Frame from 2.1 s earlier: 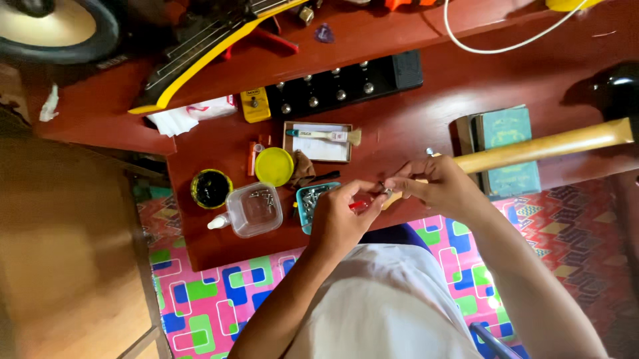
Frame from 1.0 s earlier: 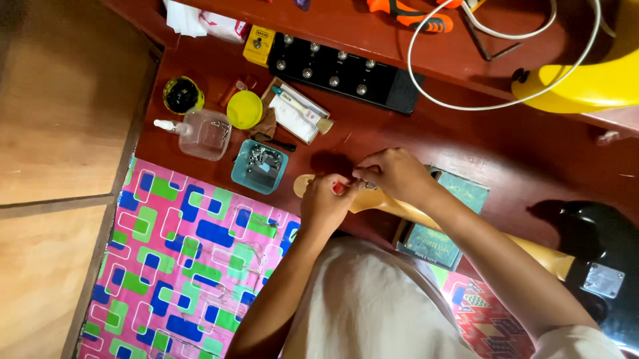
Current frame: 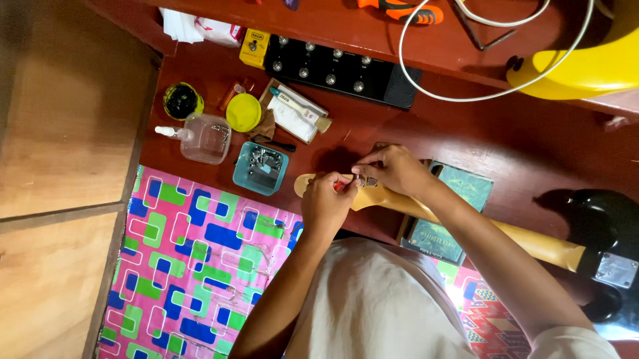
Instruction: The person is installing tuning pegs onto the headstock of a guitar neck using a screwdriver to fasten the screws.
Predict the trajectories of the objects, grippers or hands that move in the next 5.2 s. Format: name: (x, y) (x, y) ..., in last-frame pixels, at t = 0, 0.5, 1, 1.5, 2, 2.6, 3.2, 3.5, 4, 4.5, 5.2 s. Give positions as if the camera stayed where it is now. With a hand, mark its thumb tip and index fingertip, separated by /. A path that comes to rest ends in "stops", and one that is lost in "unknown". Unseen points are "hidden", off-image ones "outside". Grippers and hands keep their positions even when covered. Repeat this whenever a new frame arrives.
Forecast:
red-handled screwdriver: (339, 185) (325, 190) (210, 172) hidden hidden (224, 185) (233, 202) (311, 216) (349, 208) (342, 198) (342, 190)
left hand: (358, 184)/(350, 184) (347, 186)/(337, 187) (225, 176)/(223, 174) (218, 191)/(225, 192) (226, 189)/(230, 192) (231, 189)/(231, 193) (264, 204)/(265, 201) (345, 216)/(347, 214) (384, 209)/(386, 204) (355, 192)/(363, 186) (357, 186)/(358, 184)
right hand: (356, 172)/(353, 167) (376, 173)/(375, 163) (283, 215)/(280, 203) (285, 178)/(282, 179) (274, 176)/(271, 180) (276, 174)/(275, 177) (268, 222)/(274, 213) (345, 222)/(356, 215) (391, 209)/(389, 207) (376, 195)/(376, 190) (370, 199)/(371, 193)

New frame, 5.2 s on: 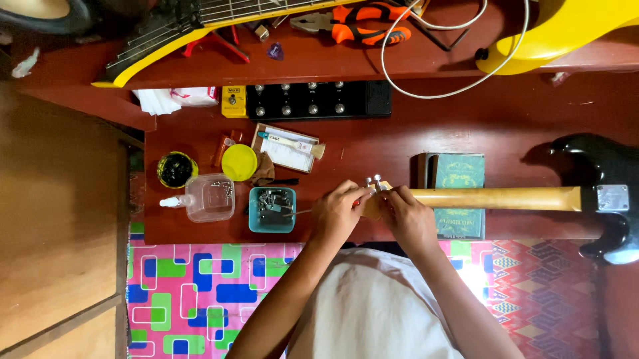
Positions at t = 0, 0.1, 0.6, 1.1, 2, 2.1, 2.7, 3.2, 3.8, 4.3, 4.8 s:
red-handled screwdriver: (355, 203) (356, 202) (355, 202) (353, 202) (352, 201) (352, 200) (410, 213) (447, 192) (438, 189) (426, 193) (412, 198)
left hand: (369, 196)/(369, 194) (369, 196)/(368, 194) (365, 196)/(367, 194) (366, 196)/(369, 194) (364, 195)/(368, 192) (364, 197)/(368, 193) (432, 196)/(439, 191) (380, 196)/(375, 186) (376, 197)/(373, 185) (375, 196)/(374, 188) (391, 189)/(394, 176)
right hand: (381, 205)/(381, 199) (382, 204)/(381, 198) (379, 198)/(380, 196) (380, 198)/(380, 198) (378, 199)/(381, 198) (380, 199)/(381, 198) (401, 233)/(401, 227) (438, 191)/(419, 199) (426, 184)/(410, 192) (416, 189)/(408, 195) (401, 199)/(409, 207)

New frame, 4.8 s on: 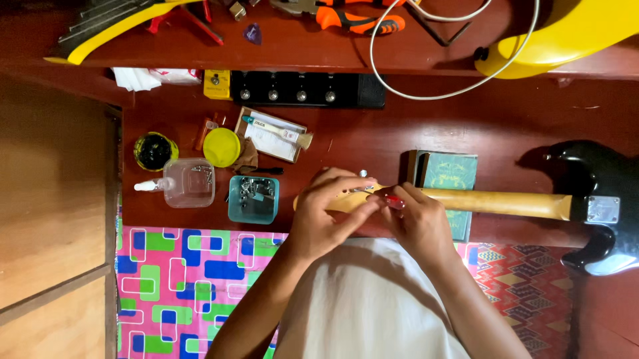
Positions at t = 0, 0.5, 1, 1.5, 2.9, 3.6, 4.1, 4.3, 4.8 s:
red-handled screwdriver: (392, 200) (385, 188) (387, 190) (391, 190) (394, 193) (388, 187) (394, 193) (383, 188) (381, 187)
left hand: (367, 193)/(372, 179) (395, 199)/(402, 187) (390, 196)/(397, 184) (394, 201)/(398, 188) (404, 204)/(410, 188) (395, 196)/(402, 184) (392, 204)/(397, 192) (387, 198)/(393, 188) (382, 195)/(382, 185)
right hand: (381, 201)/(389, 209) (389, 201)/(387, 199) (383, 191)/(391, 180) (385, 197)/(389, 188) (383, 193)/(399, 189) (383, 191)/(393, 186) (384, 203)/(392, 190) (383, 196)/(384, 188) (381, 195)/(394, 181)

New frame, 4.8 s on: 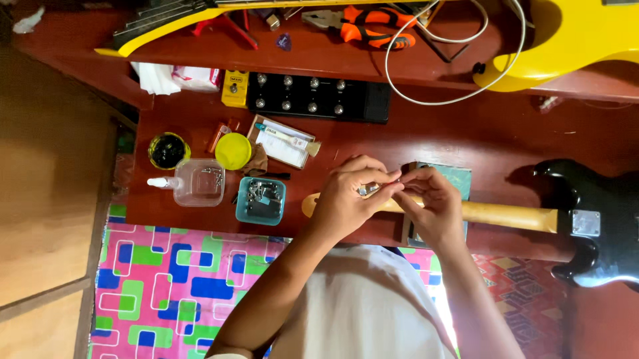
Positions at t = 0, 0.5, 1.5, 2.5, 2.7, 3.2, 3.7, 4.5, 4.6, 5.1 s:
red-handled screwdriver: (393, 182) (395, 184) (401, 180) (333, 183) (233, 203) (192, 214) (203, 203) (336, 199) (339, 200) (338, 213)
chrome tuning peg: hidden hidden hidden hidden hidden hidden (240, 196) (361, 191) (363, 189) (356, 199)
left hand: (396, 187)/(396, 177) (404, 190)/(401, 183) (413, 183)/(409, 174) (346, 191)/(353, 171) (246, 196)/(252, 183) (199, 214)/(210, 207) (211, 202)/(224, 195) (358, 201)/(356, 193) (361, 199)/(358, 192) (358, 199)/(354, 202)
right hand: (391, 192)/(404, 180) (391, 190)/(398, 178) (395, 189)/(403, 181) (348, 222)/(354, 206) (283, 217)/(282, 214) (286, 200)/(280, 202) (248, 205)/(252, 197) (362, 203)/(364, 186) (367, 195)/(366, 197) (355, 193)/(359, 199)

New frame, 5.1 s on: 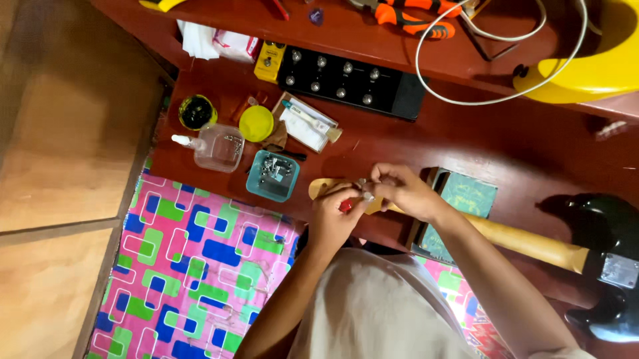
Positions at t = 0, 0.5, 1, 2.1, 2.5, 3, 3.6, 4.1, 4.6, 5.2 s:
red-handled screwdriver: (346, 205) (346, 203) (342, 194) (340, 192) (338, 193) (339, 192) (280, 206) (246, 210) (237, 198) (269, 196)
chrome tuning peg: (366, 194) (368, 189) (363, 185) stops
left hand: (370, 195)/(365, 197) (370, 197)/(369, 194) (362, 191)/(357, 190) (360, 191)/(356, 184) (358, 192)/(356, 183) (356, 191)/(356, 182) (295, 202)/(301, 196) (248, 209)/(255, 208) (239, 197)/(244, 202) (280, 200)/(282, 197)
right hand: (369, 189)/(371, 196) (369, 178)/(366, 180) (357, 179)/(355, 174) (358, 177)/(354, 171) (363, 182)/(356, 174) (358, 187)/(357, 176) (357, 172)/(361, 154) (299, 184)/(296, 187) (304, 189)/(295, 192) (346, 195)/(351, 190)

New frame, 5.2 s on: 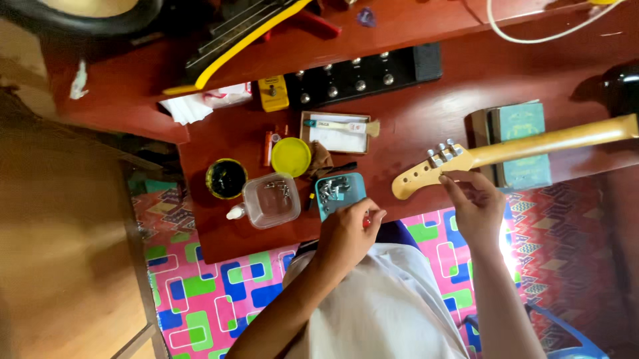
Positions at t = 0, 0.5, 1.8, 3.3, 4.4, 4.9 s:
red-handled screwdriver: (366, 220) (439, 185) (433, 181) (440, 206) (437, 184) (433, 182)
left hand: (382, 219)/(378, 215) (443, 172)/(456, 163) (443, 168)/(444, 163) (436, 198)/(441, 196) (436, 173)/(448, 160) (436, 173)/(448, 159)
right hand: (439, 180)/(443, 173) (456, 166)/(453, 163) (452, 171)/(453, 168) (475, 168)/(474, 163) (454, 170)/(453, 169) (450, 168)/(452, 169)

